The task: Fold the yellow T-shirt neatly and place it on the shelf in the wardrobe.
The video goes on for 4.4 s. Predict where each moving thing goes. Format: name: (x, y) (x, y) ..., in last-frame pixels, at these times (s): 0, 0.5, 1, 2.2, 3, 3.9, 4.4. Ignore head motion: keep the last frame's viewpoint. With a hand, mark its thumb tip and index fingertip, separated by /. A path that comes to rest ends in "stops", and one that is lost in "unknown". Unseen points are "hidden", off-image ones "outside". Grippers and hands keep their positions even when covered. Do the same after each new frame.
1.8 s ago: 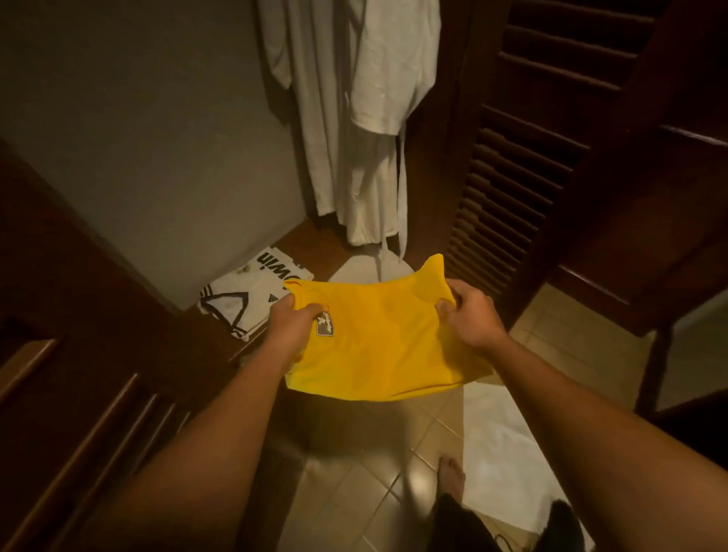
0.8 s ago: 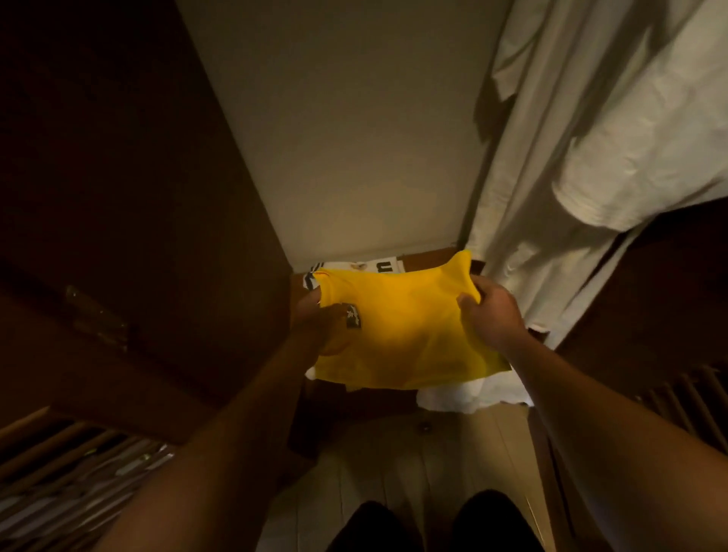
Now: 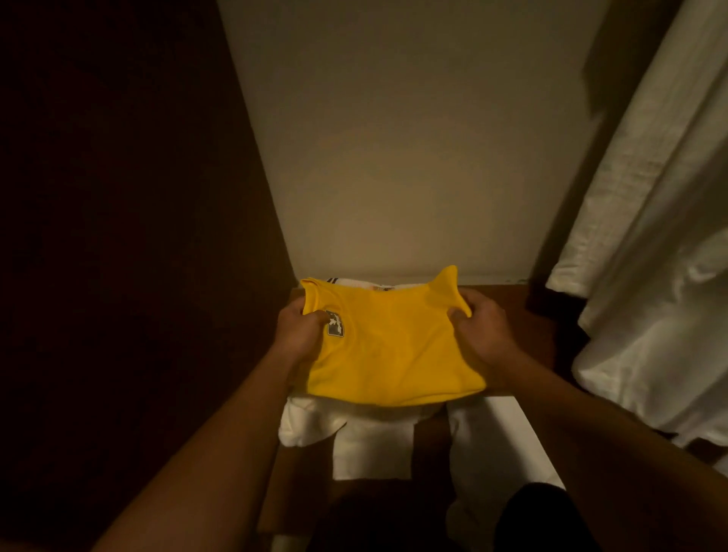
yellow T-shirt: (392, 344) (376, 316) (376, 317) (375, 325) (371, 316) stops
left hand: (327, 315)/(325, 301) (316, 290)/(316, 278) (334, 306)/(326, 301) (356, 338)/(342, 319) (341, 306)/(328, 300) unknown
right hand: (453, 309)/(453, 292) (433, 290)/(433, 279) (430, 304)/(442, 301) (400, 336)/(407, 309) (394, 306)/(397, 295) unknown

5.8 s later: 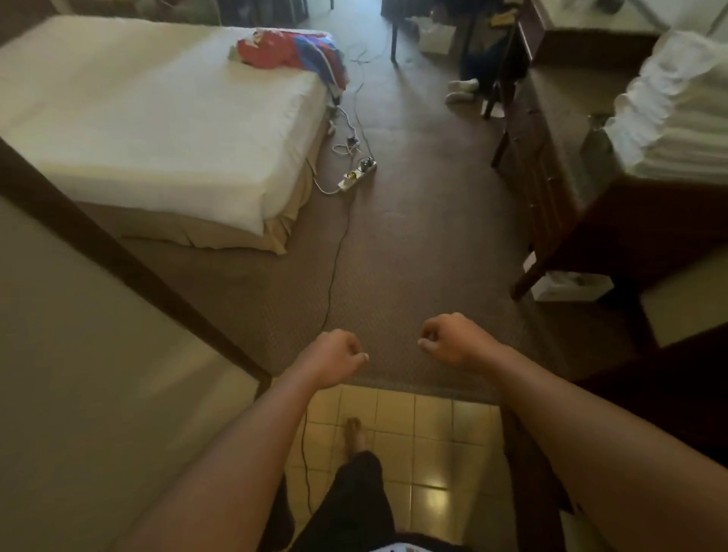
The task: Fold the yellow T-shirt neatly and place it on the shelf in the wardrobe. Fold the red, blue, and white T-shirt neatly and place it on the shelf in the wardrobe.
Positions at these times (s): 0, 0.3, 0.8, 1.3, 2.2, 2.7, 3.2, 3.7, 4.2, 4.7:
red, blue and white T-shirt: (291, 52) (291, 52) (291, 52) (291, 52) (291, 52) (291, 52) (291, 52) (286, 35) (260, 4) (234, 15)
left hand: (365, 355)/(360, 353) (336, 258)/(333, 262) (318, 159)/(315, 167) (308, 96)/(305, 104) (240, 15)/(239, 22) (240, 10)/(238, 17) (246, 32)/(244, 37) (241, 33)/(239, 39) (214, 29)/(210, 32) outside
right hand: (421, 340)/(423, 341) (390, 242)/(393, 249) (362, 160)/(365, 165) (343, 91)/(345, 98) (268, 19)/(272, 23) (260, 20)/(263, 25) (264, 37)/(261, 38) (256, 36)/(259, 38) (215, 10)/(222, 14) outside

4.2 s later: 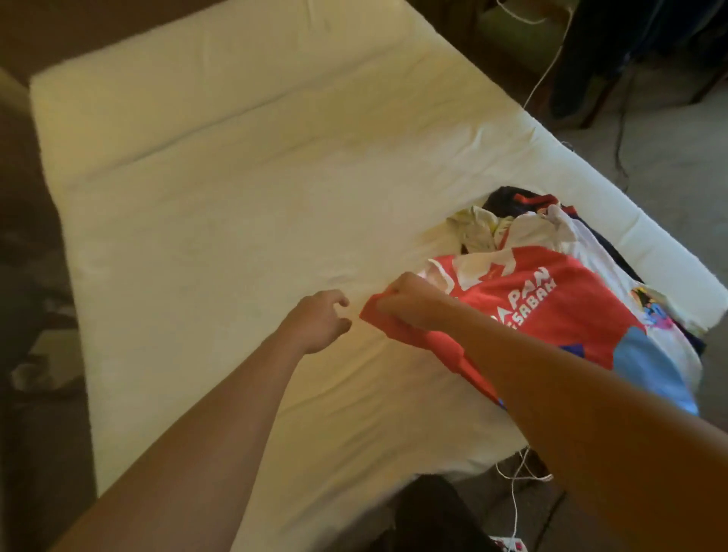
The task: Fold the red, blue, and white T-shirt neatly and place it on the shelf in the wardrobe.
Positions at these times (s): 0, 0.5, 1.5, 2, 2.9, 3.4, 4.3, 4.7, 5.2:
red, blue and white T-shirt: (544, 313) (309, 511) (21, 541) (77, 489) (66, 511) (91, 532) outside outside outside
left hand: (350, 323)/(347, 307) (168, 464)/(180, 448) outside outside outside outside outside outside unknown
right hand: (372, 309)/(385, 322) (157, 435)/(167, 455) outside (114, 421)/(71, 421) (88, 443)/(100, 436) (151, 387)/(161, 409) outside (206, 538)/outside (68, 551)/(37, 539)

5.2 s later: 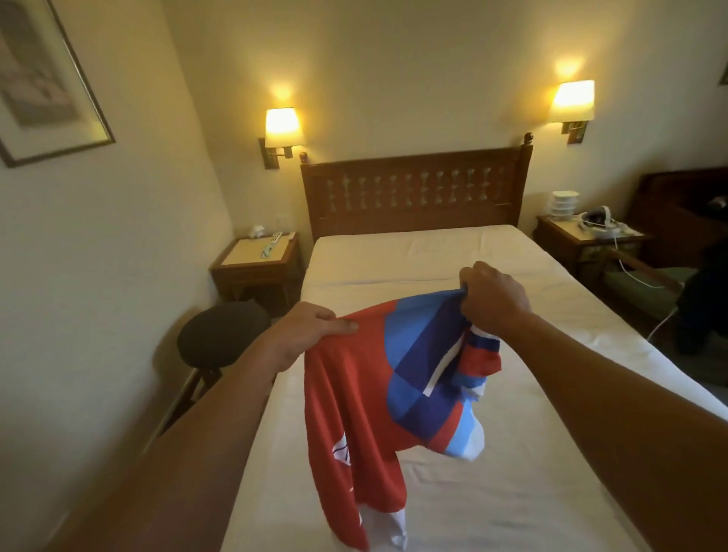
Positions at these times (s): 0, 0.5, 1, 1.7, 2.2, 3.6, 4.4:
red, blue and white T-shirt: (384, 393) (387, 401) (413, 389) (432, 336) (411, 371) (404, 416) (404, 411)
left hand: (358, 323)/(353, 329) (327, 351)/(323, 347) (319, 335)/(326, 339) (337, 280)/(340, 284) (328, 337)/(330, 349) (338, 356)/(336, 360) (368, 359)/(365, 351)
right hand: (468, 295)/(466, 290) (487, 298)/(489, 292) (516, 313)/(515, 311) (512, 285)/(516, 292) (521, 362)/(516, 367) (456, 353)/(455, 357) (452, 354)/(453, 357)

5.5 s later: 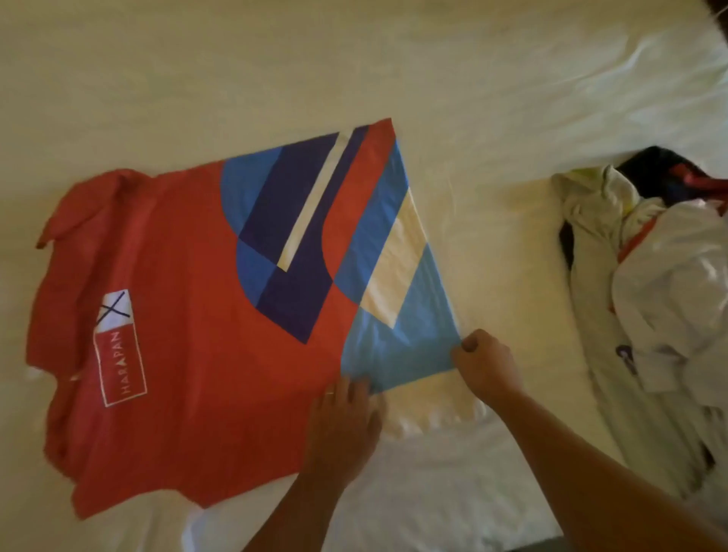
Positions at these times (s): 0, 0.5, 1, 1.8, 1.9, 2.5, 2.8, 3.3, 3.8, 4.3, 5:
red, blue and white T-shirt: (256, 324) (263, 322) (237, 346) (184, 378) (186, 378) (182, 380) (181, 373) (173, 370) (155, 345) (119, 357) (174, 376)
left hand: (376, 421)/(365, 400) (415, 454)/(418, 451) (183, 525)/(179, 513) outside outside outside outside (41, 523)/(37, 531) (55, 449)/(37, 467) (21, 455)/(14, 470) outside
right hand: (461, 353)/(463, 356) (481, 396)/(490, 401) (314, 487)/(321, 499) (167, 550)/(184, 531) outside/(187, 545) outside outside (105, 455)/(133, 446) (29, 350)/(37, 338) (6, 345)/outside (184, 541)/outside

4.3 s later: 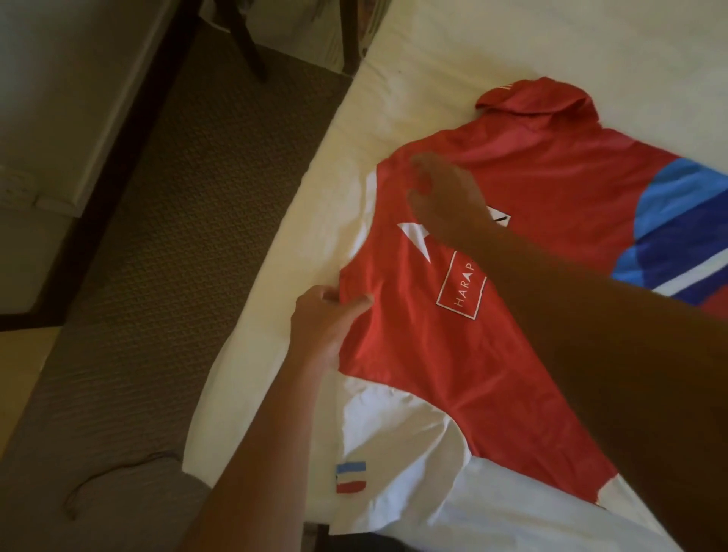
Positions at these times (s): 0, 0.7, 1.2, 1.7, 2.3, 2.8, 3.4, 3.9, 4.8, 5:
red, blue and white T-shirt: (574, 296) (611, 352) (629, 393) (622, 380) (623, 348) (663, 370) (639, 316) (626, 280) (616, 270) (607, 276)
left hand: (373, 294)/(351, 298) (347, 391)/(342, 409) (365, 461)/(353, 465) (335, 486)/(322, 473) (452, 473)/(460, 444) (460, 479)/(463, 459) (494, 345)/(495, 346) (520, 260)/(509, 257) (591, 357)/(585, 305) (591, 352)/(583, 301)
right hand: (418, 189)/(410, 161) (447, 464)/(454, 505) (438, 500)/(442, 504) (477, 505)/(486, 521) outside outside/(711, 536) outside outside outside (721, 398)/outside

